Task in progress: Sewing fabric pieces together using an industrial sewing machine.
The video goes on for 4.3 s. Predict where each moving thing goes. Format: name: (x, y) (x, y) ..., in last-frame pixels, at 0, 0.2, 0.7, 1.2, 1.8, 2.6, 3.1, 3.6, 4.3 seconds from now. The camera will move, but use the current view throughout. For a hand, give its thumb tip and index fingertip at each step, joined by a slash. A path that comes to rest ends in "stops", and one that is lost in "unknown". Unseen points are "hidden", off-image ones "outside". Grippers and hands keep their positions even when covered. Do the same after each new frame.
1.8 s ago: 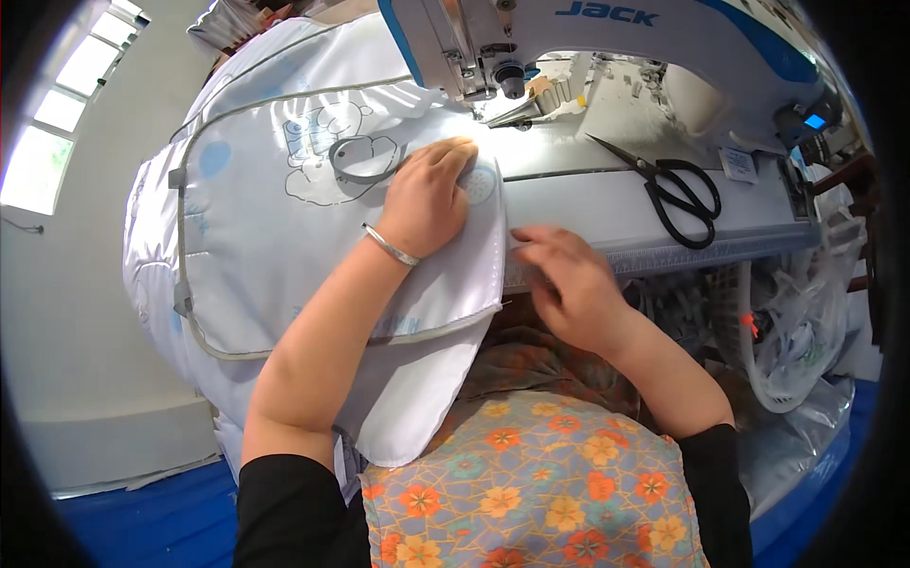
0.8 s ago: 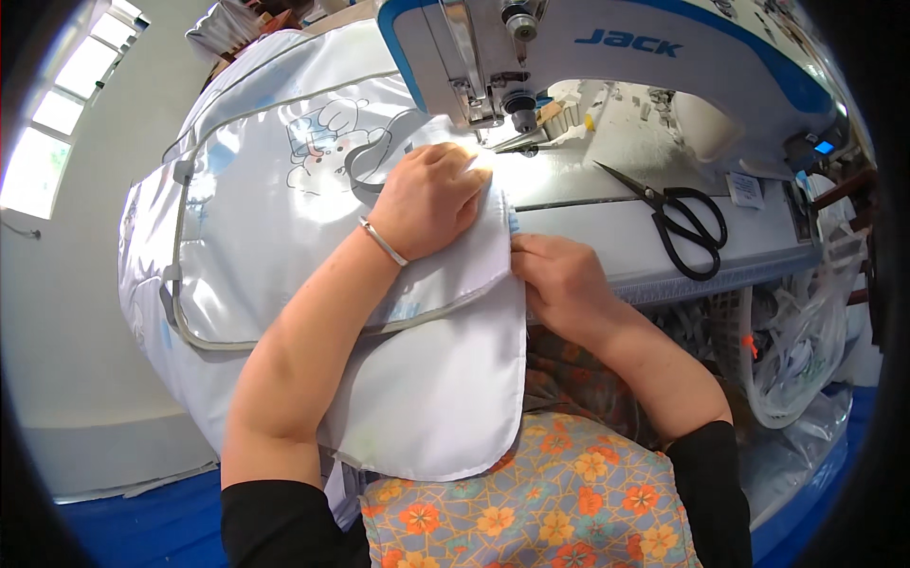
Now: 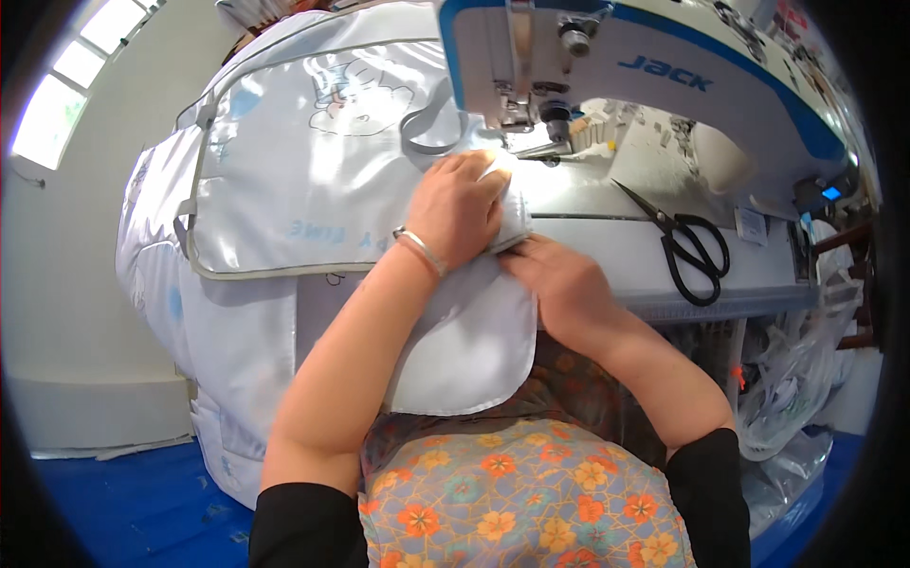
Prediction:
pale lavender printed fabric bag panel with gray trim: (327, 220) (310, 219) (294, 236) (324, 225) (338, 209) (330, 199) (338, 177) (325, 170) (304, 180)
left hand: (494, 201)/(504, 178) (469, 172)/(473, 152) (498, 200)/(503, 188) (518, 233)/(519, 215) (516, 220)/(518, 199) (506, 203)/(514, 186) (491, 193)/(501, 177) (484, 184)/(495, 170) (405, 299)/(401, 242)
right hand: (530, 274)/(509, 256) (547, 209)/(513, 186) (528, 191)/(511, 169) (534, 195)/(535, 199) (523, 308)/(501, 283) (536, 189)/(524, 184) (531, 189)/(522, 181) (532, 200)/(510, 177) (533, 205)/(511, 185)

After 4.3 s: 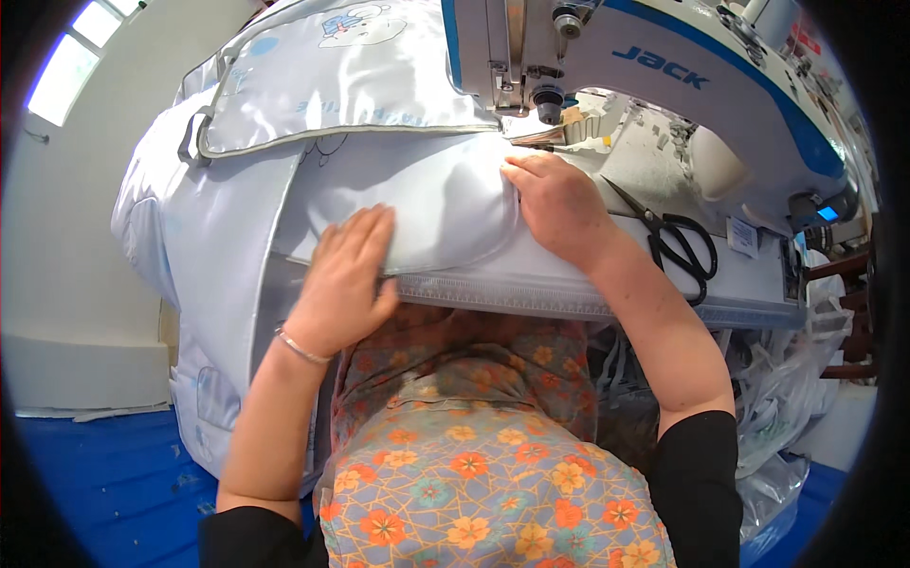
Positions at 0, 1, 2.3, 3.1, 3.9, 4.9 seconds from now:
pale lavender printed fabric bag panel with gray trim: (306, 142) (292, 143) (287, 148) (326, 137) (345, 137) (316, 187)
left hand: (389, 268)/(391, 211) (394, 231)/(410, 200) (455, 196)/(443, 188) (492, 182)/(486, 172) (451, 164)/(470, 146) (258, 318)/(260, 308)
right hand: (525, 190)/(506, 169) (513, 192)/(496, 165) (471, 319)/(464, 298) (511, 297)/(510, 279) (505, 251)/(502, 239) (483, 366)/(467, 354)

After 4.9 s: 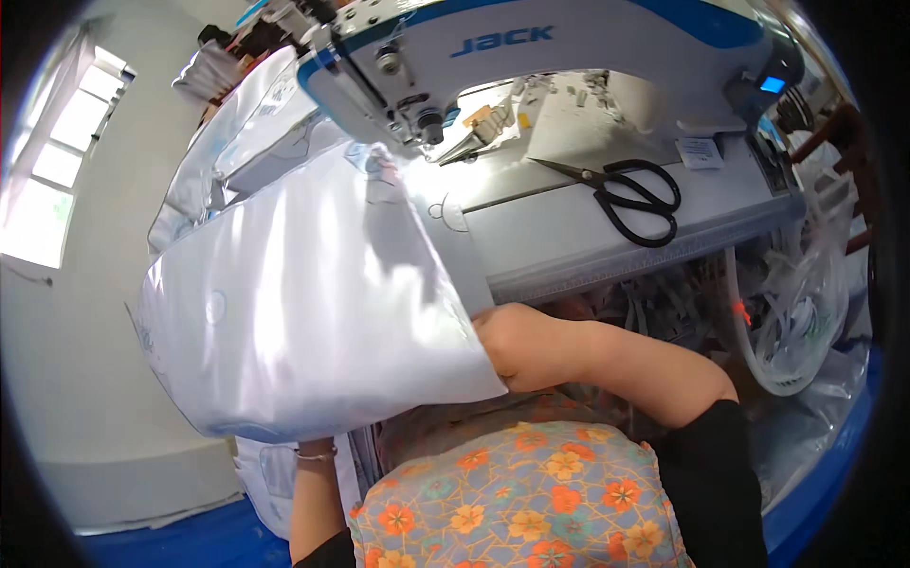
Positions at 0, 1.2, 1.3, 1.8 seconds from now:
pale lavender printed fabric bag panel with gray trim: (299, 263) (313, 279) (321, 285) (311, 244)
left hand: (293, 389)/(293, 380) (215, 443)/(221, 407) (219, 424)/(222, 402) (192, 340)/(187, 324)
right hand: (483, 372)/(465, 365) (504, 414)/(477, 409) (509, 396)/(479, 395) (479, 379)/(455, 367)

